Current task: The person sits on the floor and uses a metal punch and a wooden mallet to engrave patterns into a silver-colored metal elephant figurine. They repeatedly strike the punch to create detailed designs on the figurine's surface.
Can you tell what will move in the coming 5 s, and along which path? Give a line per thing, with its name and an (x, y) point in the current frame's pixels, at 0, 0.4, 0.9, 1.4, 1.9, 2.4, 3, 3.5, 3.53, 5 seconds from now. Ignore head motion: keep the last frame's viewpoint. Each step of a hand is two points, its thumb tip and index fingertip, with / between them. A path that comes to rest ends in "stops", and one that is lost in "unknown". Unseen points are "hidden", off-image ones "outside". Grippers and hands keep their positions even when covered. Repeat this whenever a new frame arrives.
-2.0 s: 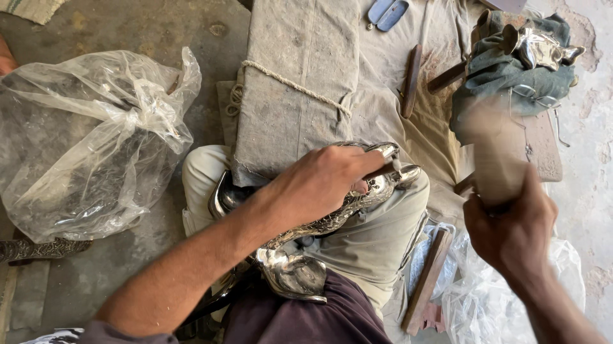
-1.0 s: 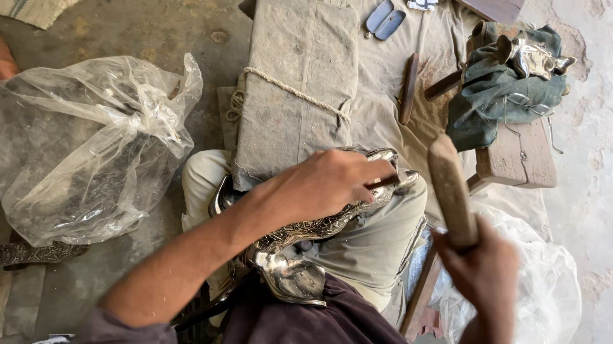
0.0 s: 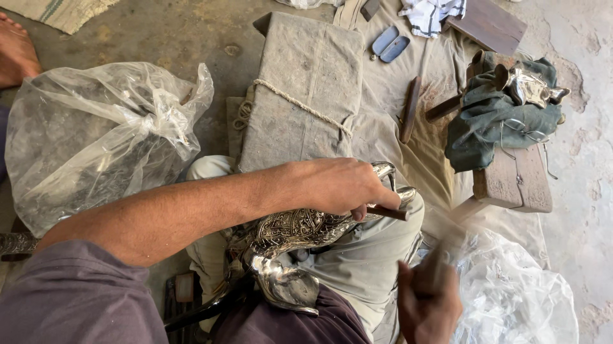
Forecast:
wooden mallet stick: (439, 260) (488, 297) (470, 228) (434, 133) (402, 162) (386, 172) (384, 168) (385, 155) (388, 166) (373, 171)
metal punch: (385, 211) (385, 216) (292, 178) (316, 191) (315, 190) (316, 192) (314, 195) (312, 189) (314, 194) (306, 212)
left hand: (367, 202)/(391, 207) (368, 213)/(384, 208) (310, 187)/(301, 177) (329, 200)/(322, 191) (326, 199)/(321, 187) (326, 197)/(320, 190) (324, 198)/(320, 193) (324, 199)/(321, 195) (324, 199)/(321, 195) (324, 201)/(318, 191)
right hand: (405, 267)/(424, 268) (414, 261)/(421, 266) (432, 248)/(457, 241) (487, 166)/(487, 116) (435, 171)/(415, 122) (426, 174)/(389, 139) (416, 159)/(382, 139) (417, 163)/(397, 131) (418, 164)/(393, 133) (383, 148)/(357, 140)

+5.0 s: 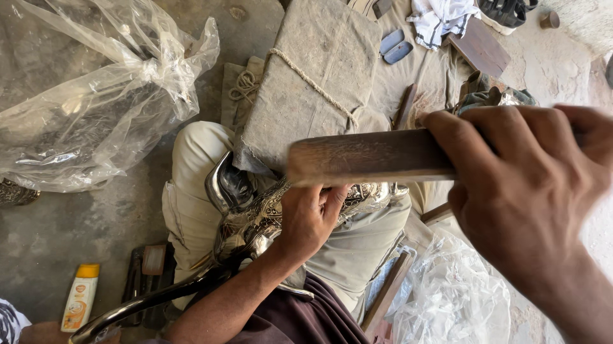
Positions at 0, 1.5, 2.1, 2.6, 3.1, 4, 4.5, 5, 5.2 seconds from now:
wooden mallet stick: (441, 155) (419, 147) (370, 202) (328, 224) (316, 230) (342, 185) (379, 243) (444, 279) (441, 271)
metal punch: (324, 193) (323, 190) (320, 211) (308, 250) (291, 245) (334, 252) (373, 258) (397, 202) (403, 215)
left hand: (347, 185)/(341, 173) (342, 190)/(337, 183) (333, 231)/(341, 212) (332, 258)/(335, 248) (326, 242)/(329, 234) (352, 219)/(351, 207) (390, 274)/(387, 256) (394, 223)/(406, 200) (392, 224)/(425, 206)
right hand: (455, 134)/(436, 120) (430, 132)/(422, 119) (389, 209)/(374, 170) (347, 182)/(344, 133) (373, 167)/(391, 105) (454, 187)/(500, 115) (355, 297)/(375, 233) (418, 297)/(457, 276) (415, 295)/(436, 278)

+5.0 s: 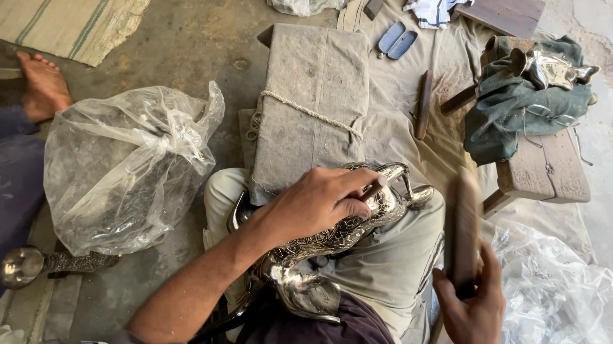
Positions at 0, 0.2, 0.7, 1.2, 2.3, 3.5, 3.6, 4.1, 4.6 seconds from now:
wooden mallet stick: (464, 250) (465, 242) (487, 220) (464, 227) (459, 236) (463, 239) (517, 251) (503, 252) (494, 262)
metal punch: (370, 191) (379, 202) (388, 205) (387, 210) (385, 215) (386, 214) (386, 214) (385, 214) (383, 220)
left hand: (371, 210)/(377, 187) (373, 211)/(395, 188) (372, 214)/(400, 194) (363, 200)/(393, 200) (369, 219)/(386, 203) (369, 226)/(393, 203) (369, 224)/(396, 201) (367, 224)/(398, 205) (366, 224)/(390, 211)
right hand: (438, 272)/(480, 244) (440, 271)/(462, 251) (462, 252)/(484, 230) (465, 255)/(478, 236) (472, 259)/(483, 240) (458, 262)/(475, 246) (451, 261)/(479, 242) (448, 263)/(470, 247) (437, 265)/(462, 250)

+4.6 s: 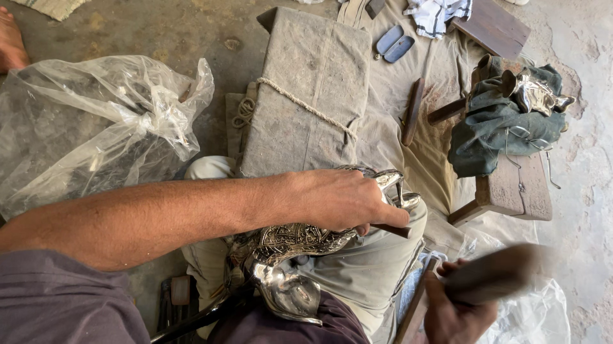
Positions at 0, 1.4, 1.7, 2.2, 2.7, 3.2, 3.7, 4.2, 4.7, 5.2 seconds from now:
wooden mallet stick: (488, 277) (443, 287) (464, 247) (466, 174) (468, 214) (470, 212) (462, 218) (447, 191) (446, 221) (450, 212)
metal punch: (390, 228) (345, 179) (336, 184) (329, 183) (325, 188) (328, 187) (336, 187) (339, 190) stops
left hand: (372, 231)/(398, 220) (354, 198)/(360, 164) (348, 203)/(344, 183) (339, 202)/(340, 185) (340, 202)/(339, 185) (335, 205)/(342, 188) (338, 209)/(348, 190) (342, 211)/(356, 186) stops
right hand: (432, 275)/(457, 262) (418, 282)/(430, 286) (424, 269)/(452, 247) (464, 211)/(477, 185) (455, 205)/(465, 201) (464, 208)/(467, 193) (458, 220)/(468, 197) (448, 232)/(464, 199) (453, 230)/(456, 211) (441, 239)/(460, 212)

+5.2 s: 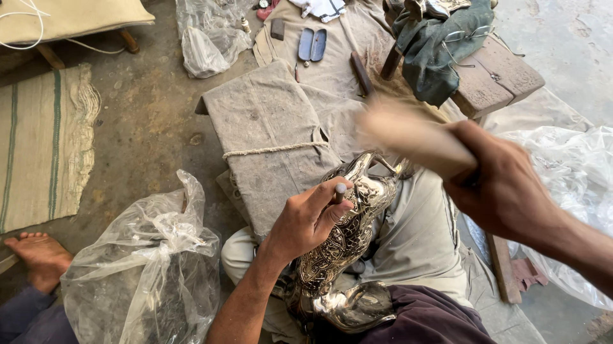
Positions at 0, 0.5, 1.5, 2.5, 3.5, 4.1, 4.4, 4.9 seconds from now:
wooden mallet stick: (431, 145) (454, 169) (447, 168) (465, 195) (461, 200) (494, 177) (482, 179) (480, 194)
metal punch: (338, 195) (335, 205) (338, 202) (337, 209) (392, 189) (388, 186) (393, 185) (390, 190)
left hand: (349, 208)/(348, 179) (349, 210)/(348, 185) (347, 215)/(347, 198) (348, 216)/(351, 193) (386, 205)/(393, 177) (386, 206)/(389, 176) (387, 206)/(392, 176) (389, 211)/(385, 188)
right hand: (441, 172)/(439, 140) (446, 170)/(440, 151) (452, 173)/(446, 145) (466, 194)/(457, 169) (469, 217)/(462, 180) (484, 206)/(495, 175) (492, 202)/(495, 167) (485, 205)/(483, 176)

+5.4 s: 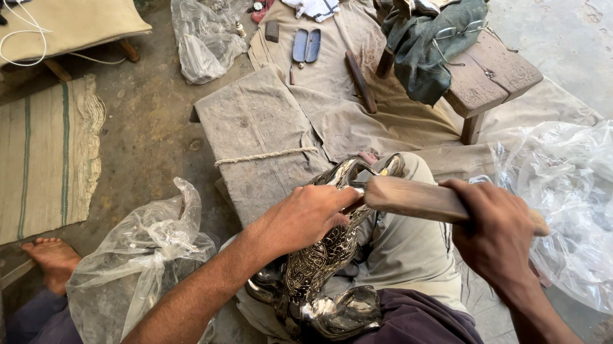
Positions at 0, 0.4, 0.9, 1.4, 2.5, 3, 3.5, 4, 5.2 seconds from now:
wooden mallet stick: (452, 205) (506, 183) (452, 217) (449, 226) (395, 162) (313, 170) (384, 171) (366, 129) (373, 114)
metal punch: (352, 205) (359, 204) (360, 207) (363, 209) (289, 227) (293, 231) (280, 226) (296, 214) (296, 217)
left hand: (351, 222)/(357, 195) (351, 223)/(359, 198) (351, 221)/(361, 198) (349, 224)/(368, 200) (307, 226)/(294, 219) (310, 230)/(293, 224) (299, 222)/(286, 210) (310, 225)/(302, 215) (312, 225)/(301, 213)
right hand: (462, 219)/(453, 185) (448, 217)/(467, 184) (456, 248)/(459, 211) (444, 265)/(460, 220) (421, 184)/(408, 144) (350, 190)/(323, 152) (410, 169)/(390, 135) (403, 155)/(397, 128) (394, 151)/(383, 116)

